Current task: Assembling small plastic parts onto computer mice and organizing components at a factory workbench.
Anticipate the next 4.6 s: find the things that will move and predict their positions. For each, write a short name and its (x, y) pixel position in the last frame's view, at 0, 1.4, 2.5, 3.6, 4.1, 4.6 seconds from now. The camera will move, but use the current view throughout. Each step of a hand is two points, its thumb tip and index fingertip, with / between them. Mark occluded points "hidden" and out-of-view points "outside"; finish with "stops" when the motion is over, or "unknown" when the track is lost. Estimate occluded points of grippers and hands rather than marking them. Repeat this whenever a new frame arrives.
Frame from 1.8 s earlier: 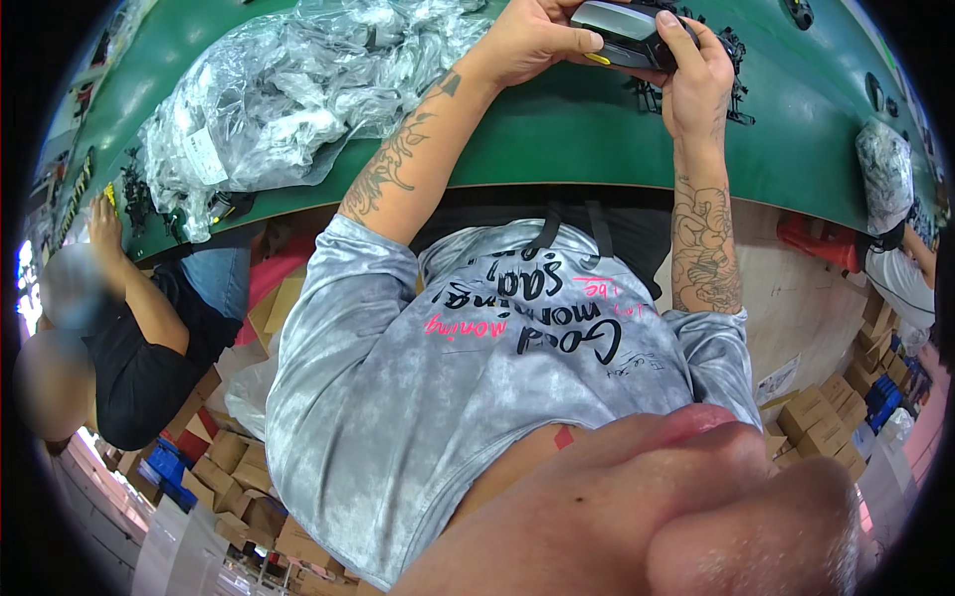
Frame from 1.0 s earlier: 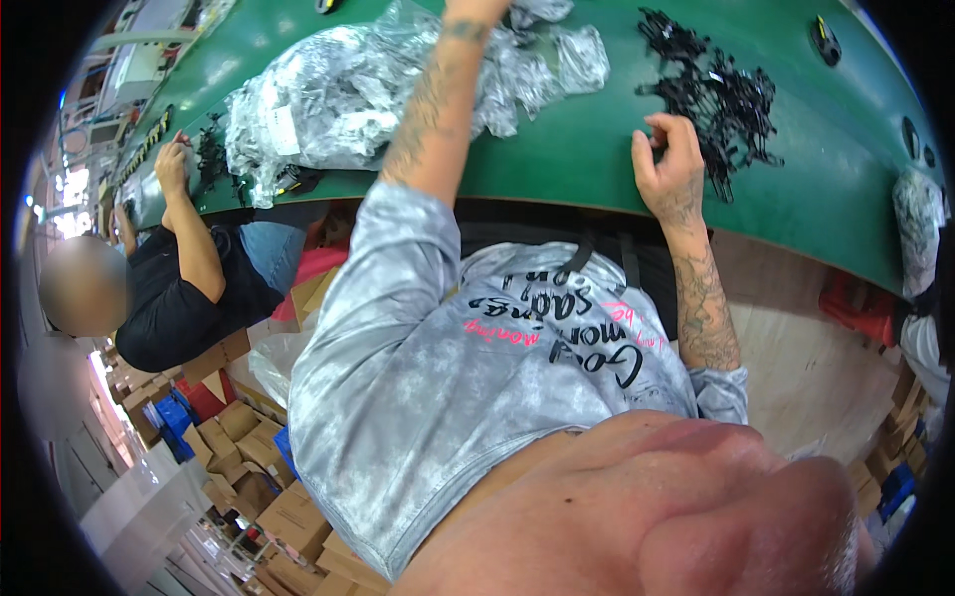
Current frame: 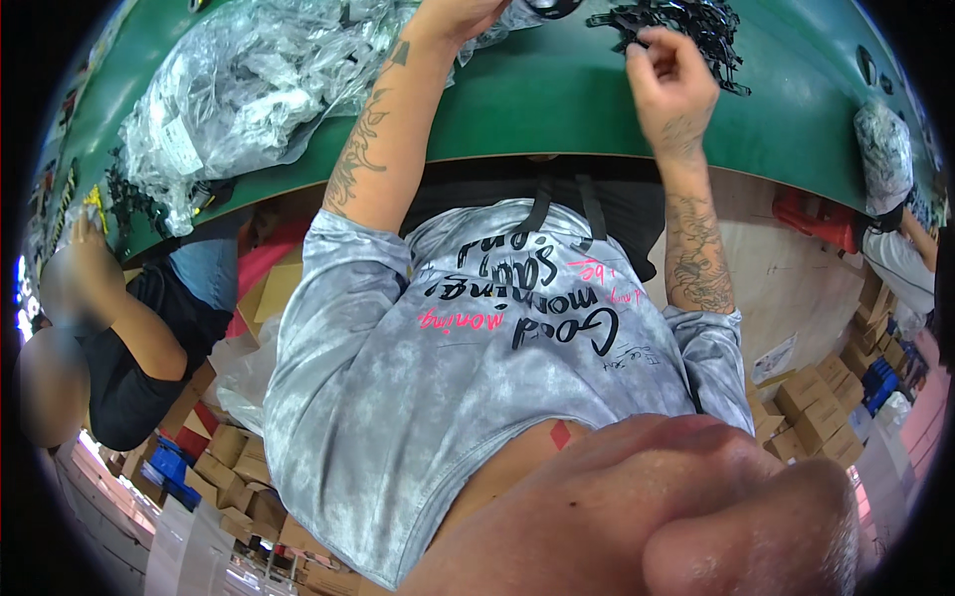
gray and black mouse with yellow button: (549, 6) outside outside stops
small black plastic part: (642, 39) outside hidden hidden hidden hidden
left hand: outside outside outside outside (596, 6)/outside (587, 17)/outside
right hand: (627, 54)/(636, 42) outside outside/(660, 1) outside outside outside/(658, 9)

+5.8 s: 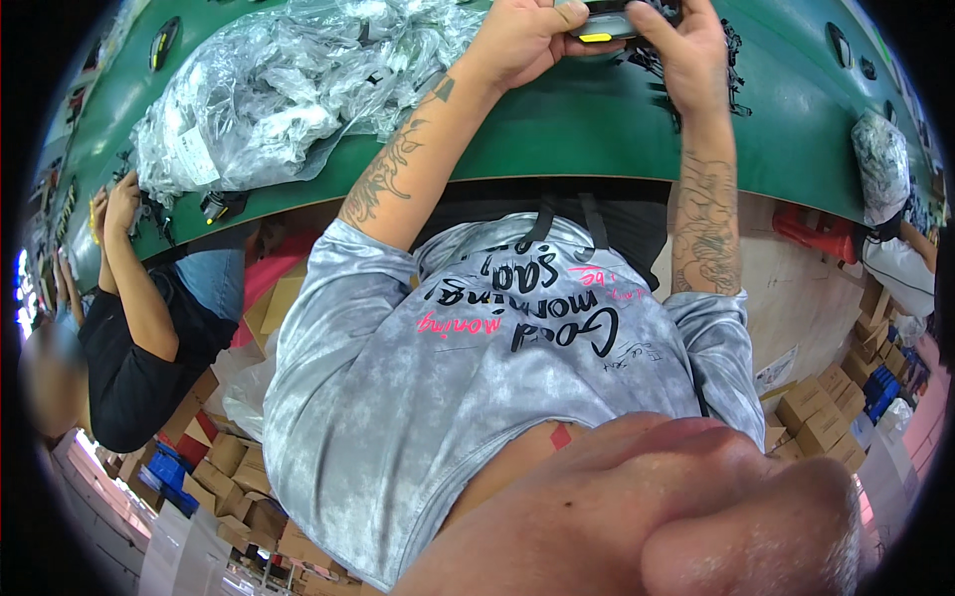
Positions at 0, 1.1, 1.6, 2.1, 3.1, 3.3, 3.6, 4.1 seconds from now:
small black plastic part: hidden hidden hidden hidden hidden (728, 95) (756, 97) (662, 25)
left hand: (589, 7)/outside outside outside outside (592, 6)/outside (595, 2)/outside (599, 12)/outside (610, 24)/outside
right hand: (620, 7)/outside (607, 119)/(608, 115) (605, 113)/(605, 107) (603, 113)/(606, 109) (708, 102)/(724, 93) (722, 103)/(731, 90) (746, 105)/(754, 96) (688, 34)/(686, 27)

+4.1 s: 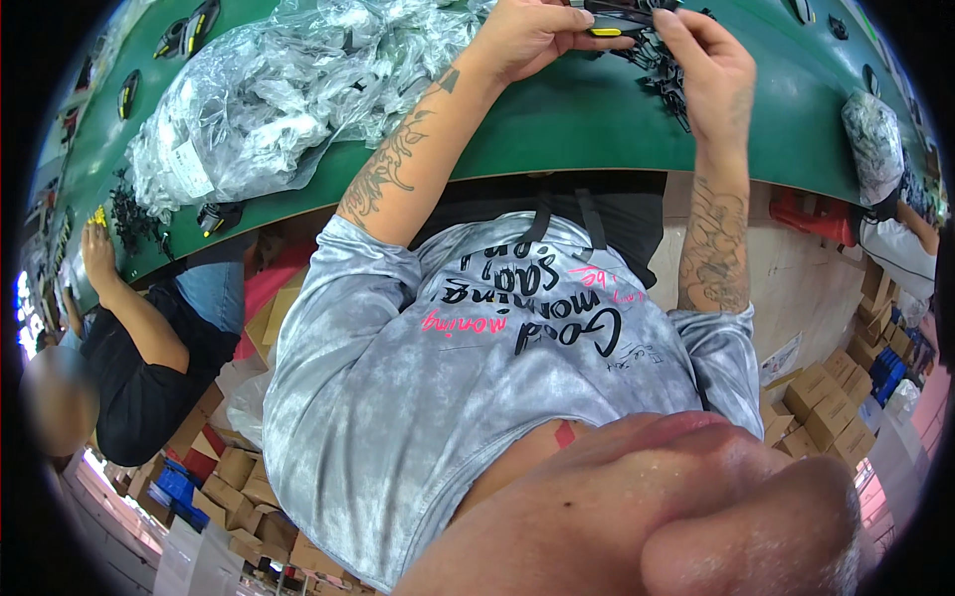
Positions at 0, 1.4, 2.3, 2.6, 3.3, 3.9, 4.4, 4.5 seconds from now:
gray and black mouse with yellow button: hidden hidden hidden hidden (611, 24) (611, 79) (598, 32) (595, 35)
left hand: (591, 18)/outside (610, 62)/outside outside outside (591, 45)/outside (606, 35)/(632, 26) outside outside
right hand: (671, 23)/(669, 17) (662, 10)/outside (589, 113)/(598, 97) (595, 109)/(604, 96) (609, 100)/(611, 83) (631, 53)/(610, 38) (732, 82)/(734, 77) (720, 72)/(726, 71)

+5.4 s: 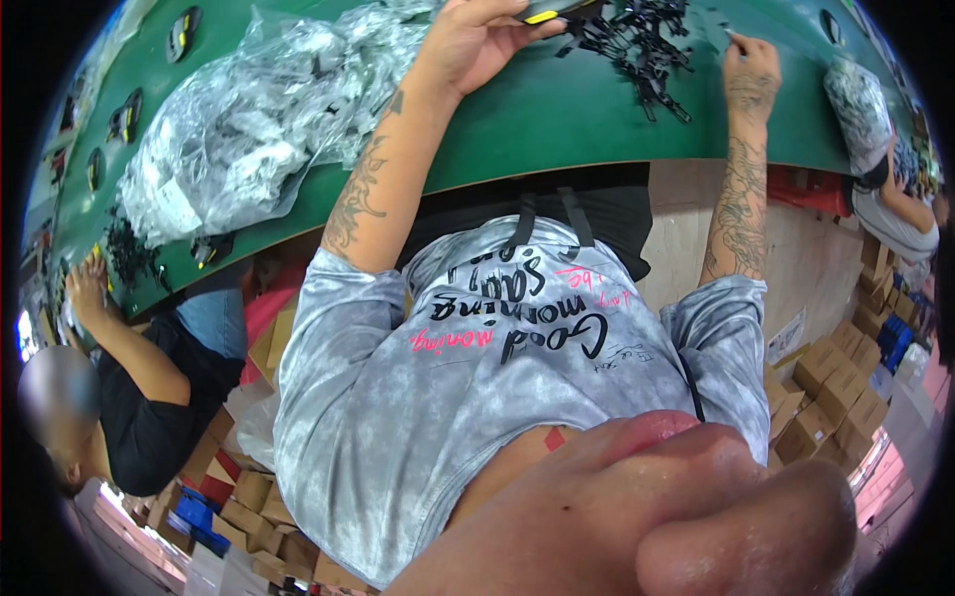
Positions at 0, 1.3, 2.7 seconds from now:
gray and black mouse with yellow button: (555, 9) (569, 17) (589, 27)
left hand: (520, 2)/outside (552, 17)/outside (567, 61)/outside
right hand: (731, 38)/(730, 28) (602, 4)/(619, 11) (605, 0)/(614, 2)

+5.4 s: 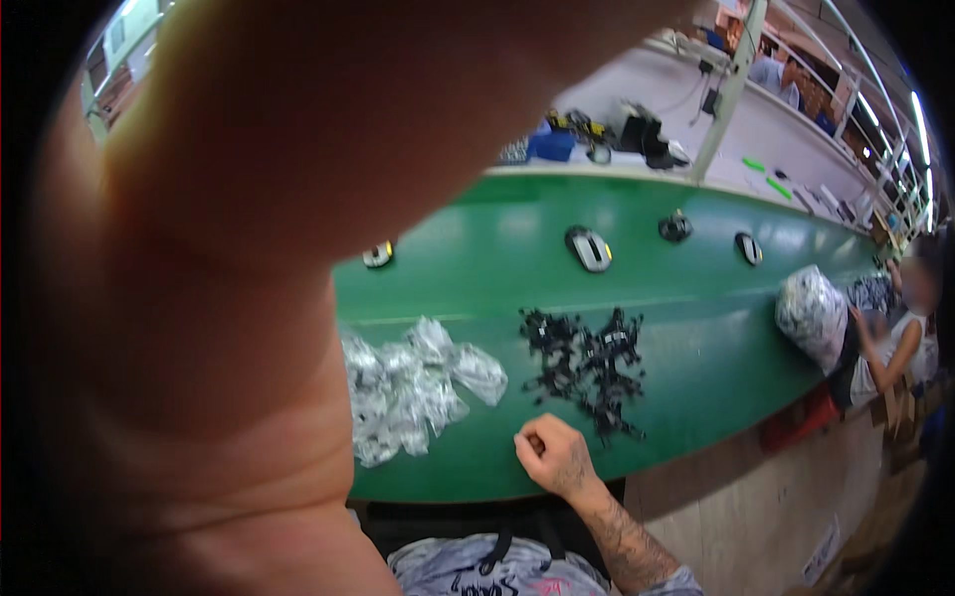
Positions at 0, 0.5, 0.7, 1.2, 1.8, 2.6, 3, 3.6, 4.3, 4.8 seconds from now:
small clear plastic bag: hidden hidden hidden (467, 377) (517, 363) (494, 350) (522, 363) (567, 344) (439, 396) (516, 308)
crumpled clear plastic bag: hidden hidden hidden hidden (396, 330) (396, 330) (396, 330) (354, 336) hidden hidden
right hand: (521, 438)/(527, 437) (515, 444)/(522, 442) (512, 448)/(519, 447) (516, 442)/(523, 440) (530, 351)/(528, 357) (533, 337)/(536, 344) (568, 314)/(577, 330) (615, 285)/(620, 306) (433, 350)/(437, 352) (542, 304)/(551, 289)

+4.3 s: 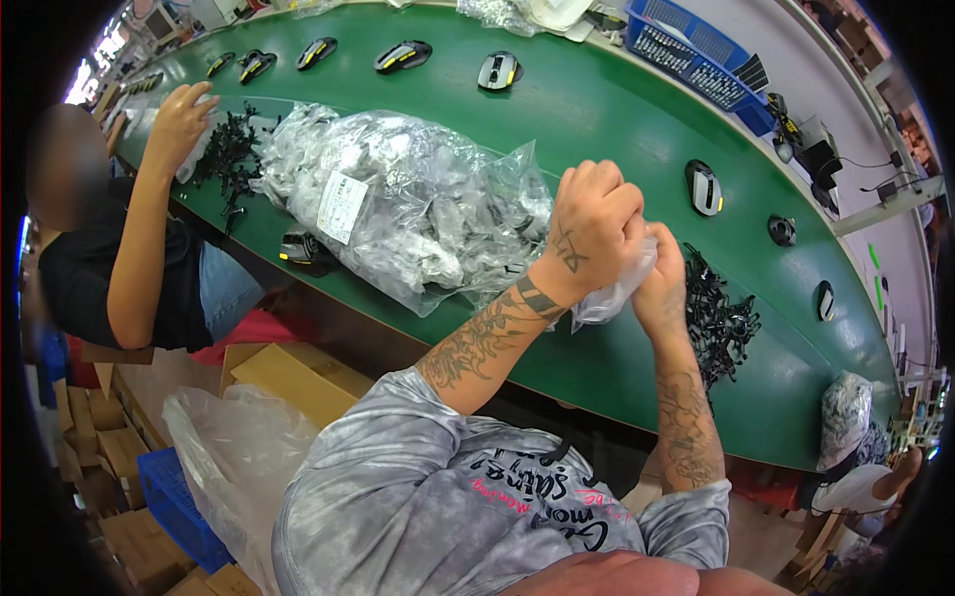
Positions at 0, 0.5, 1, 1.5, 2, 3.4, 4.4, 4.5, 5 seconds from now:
gray and black mouse with yellow button: (703, 188) (703, 188) (703, 188) (703, 188) (703, 188) (618, 329) (646, 299) (649, 296) (658, 309)
small black plastic part: hidden hidden hidden hidden hidden hidden (783, 348) (789, 340) (677, 326)
small clear plastic bag: (615, 286) (699, 243) hidden hidden hidden hidden hidden hidden hidden
left hand: (627, 210)/(629, 212) (606, 247)/(590, 247) (661, 330)/(676, 315) (310, 360)/(304, 347) (135, 407)/(126, 398) (657, 370)/(673, 320) (665, 320)/(686, 275) (660, 314)/(674, 266) (666, 331)/(683, 283)
right hand: (626, 237)/(625, 240) (727, 259)/(735, 249) (651, 327)/(656, 313) (608, 301)/(605, 297) (609, 303)/(608, 304) (756, 372)/(761, 359) (776, 343)/(782, 332) (778, 341)/(786, 325) (693, 330)/(698, 301)

